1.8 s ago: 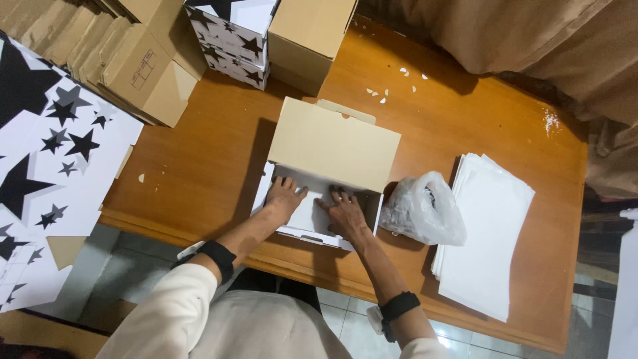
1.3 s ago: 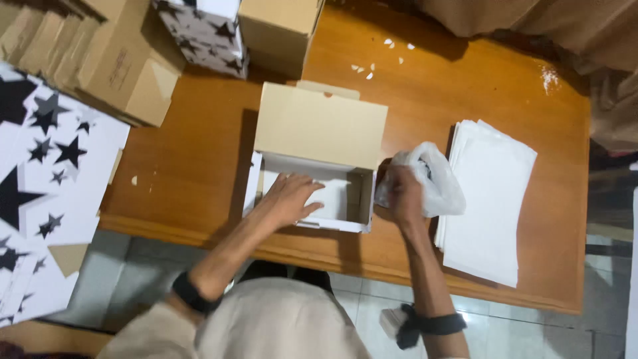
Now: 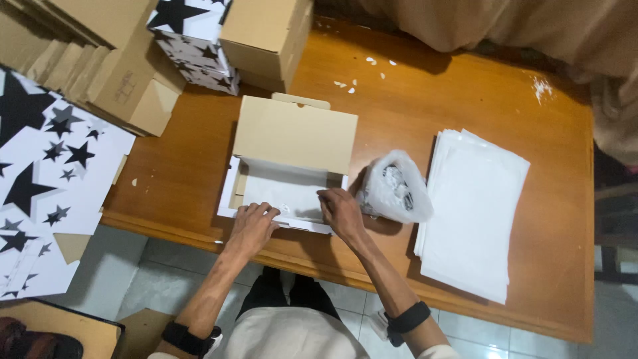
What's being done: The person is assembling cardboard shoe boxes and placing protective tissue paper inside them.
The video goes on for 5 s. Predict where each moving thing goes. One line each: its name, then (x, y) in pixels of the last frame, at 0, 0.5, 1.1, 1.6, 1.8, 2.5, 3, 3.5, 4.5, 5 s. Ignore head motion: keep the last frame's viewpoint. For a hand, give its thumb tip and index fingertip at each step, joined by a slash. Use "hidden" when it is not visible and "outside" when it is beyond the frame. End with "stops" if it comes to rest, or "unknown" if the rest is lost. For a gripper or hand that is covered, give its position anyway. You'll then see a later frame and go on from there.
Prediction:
star-patterned shoe box: (289, 182) (283, 178) (286, 180) (289, 180) (289, 180) (282, 179) (278, 180) (276, 177) (280, 190) (276, 194)
small silica gel packet: (283, 209) (283, 209) (279, 206) (284, 189) (284, 189) (266, 185) (266, 185) hidden hidden hidden
left hand: (278, 227)/(277, 214) (250, 211)/(245, 191) (252, 224)/(255, 210) (246, 220)/(257, 211) (247, 221)/(256, 212) (242, 211)/(246, 194) (240, 179)/(243, 151) (236, 207)/(240, 192) (202, 140)/(223, 144) (225, 204)/(222, 184)
right hand: (322, 200)/(320, 193) (297, 217)/(304, 208) (281, 204)/(281, 196) (285, 201)/(291, 189) (288, 207)/(284, 181) (292, 197)/(296, 192) (308, 182)/(308, 158) (292, 214)/(298, 199) (350, 184)/(346, 169) (310, 228)/(321, 201)

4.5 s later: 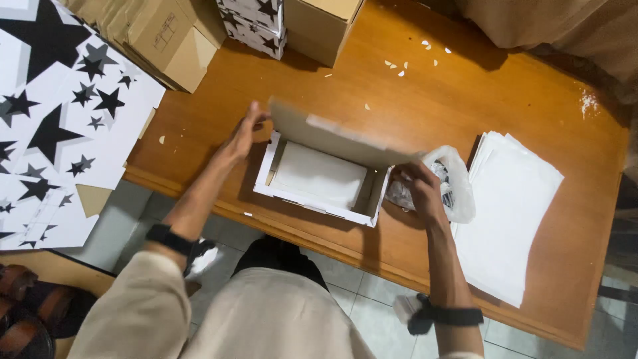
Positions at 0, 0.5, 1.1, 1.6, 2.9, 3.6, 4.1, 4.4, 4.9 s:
star-patterned shoe box: (325, 172) (323, 176) (320, 169) (323, 163) (328, 140) (329, 143) (328, 144) stops
left hand: (253, 107)/(268, 113) (271, 179)/(270, 158) (281, 191)/(269, 149) (299, 197)/(288, 155) (304, 170)/(293, 143) (301, 175)/(294, 148) (296, 187)/(313, 163) (302, 174)/(306, 158) (301, 185)/(306, 170)
right hand: (406, 177)/(401, 160) (357, 215)/(370, 190) (360, 203)/(380, 178) (344, 202)/(357, 182) (337, 183)/(336, 177) (336, 185)/(335, 181) (336, 185)/(333, 177) (339, 185)/(334, 171) (331, 185)/(330, 175)

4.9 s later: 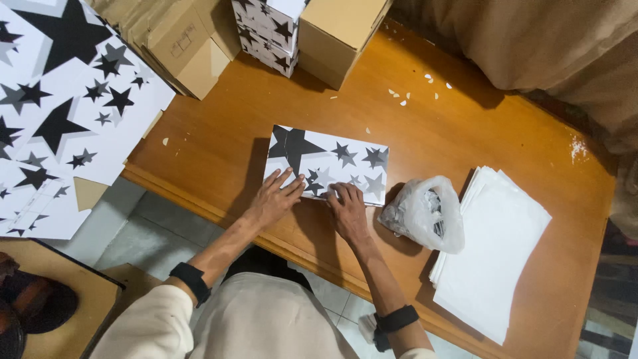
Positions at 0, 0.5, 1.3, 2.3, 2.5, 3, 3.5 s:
star-patterned shoe box: (327, 166) (326, 163) (329, 164) (330, 173) (324, 170) (277, 137) outside
left hand: (297, 199)/(303, 185) (294, 200)/(300, 184) (302, 197)/(273, 142) (302, 205)/(275, 153) (288, 199)/(269, 151) (215, 142)/(187, 107) (237, 69)/(193, 33)
right hand: (327, 202)/(326, 192) (329, 202)/(327, 193) (329, 204)/(326, 195) (358, 197)/(379, 184) (349, 203)/(371, 187) (318, 160)/(353, 135) outside

